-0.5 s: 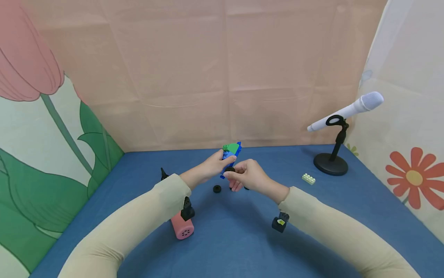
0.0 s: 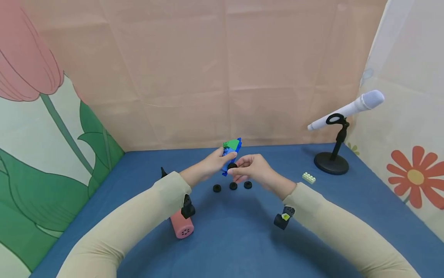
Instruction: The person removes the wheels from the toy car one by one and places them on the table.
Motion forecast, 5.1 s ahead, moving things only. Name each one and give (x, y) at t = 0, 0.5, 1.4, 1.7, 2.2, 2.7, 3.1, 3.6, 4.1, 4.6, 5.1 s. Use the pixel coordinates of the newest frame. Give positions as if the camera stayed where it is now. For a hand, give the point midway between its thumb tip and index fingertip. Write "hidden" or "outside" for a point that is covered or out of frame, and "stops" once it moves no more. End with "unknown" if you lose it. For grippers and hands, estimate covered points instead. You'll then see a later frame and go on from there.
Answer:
blue and green toy block car: (231, 155) (229, 156) (221, 158) (220, 159) (220, 159) (221, 160) (223, 162) (227, 164) (225, 167) (224, 161) (231, 147)
black toy wheel: (232, 167) (232, 165) (257, 169) (261, 180) (264, 184) stops
left hand: (232, 152) (230, 152) (221, 154) (221, 155) (221, 155) (222, 155) (226, 156) (231, 163) (230, 166) (225, 160) (217, 147)
right hand: (228, 171) (232, 164) (257, 167) (259, 176) (262, 181) (261, 172) (247, 154) (231, 150) (229, 157) (230, 151) (238, 140)

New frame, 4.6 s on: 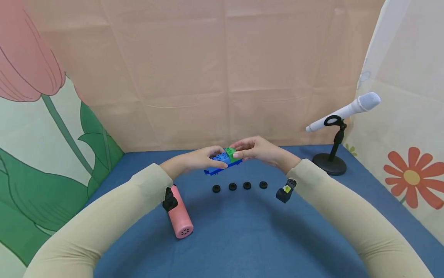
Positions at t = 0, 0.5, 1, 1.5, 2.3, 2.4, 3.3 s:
blue and green toy block car: (223, 161) (230, 147) (232, 148) (235, 156) (237, 164) stops
left hand: (224, 160) (216, 148) (220, 148) (224, 155) (225, 164) (225, 164) (218, 157)
right hand: (229, 152) (237, 141) (240, 144) (241, 152) (242, 161) (241, 161) (248, 154)

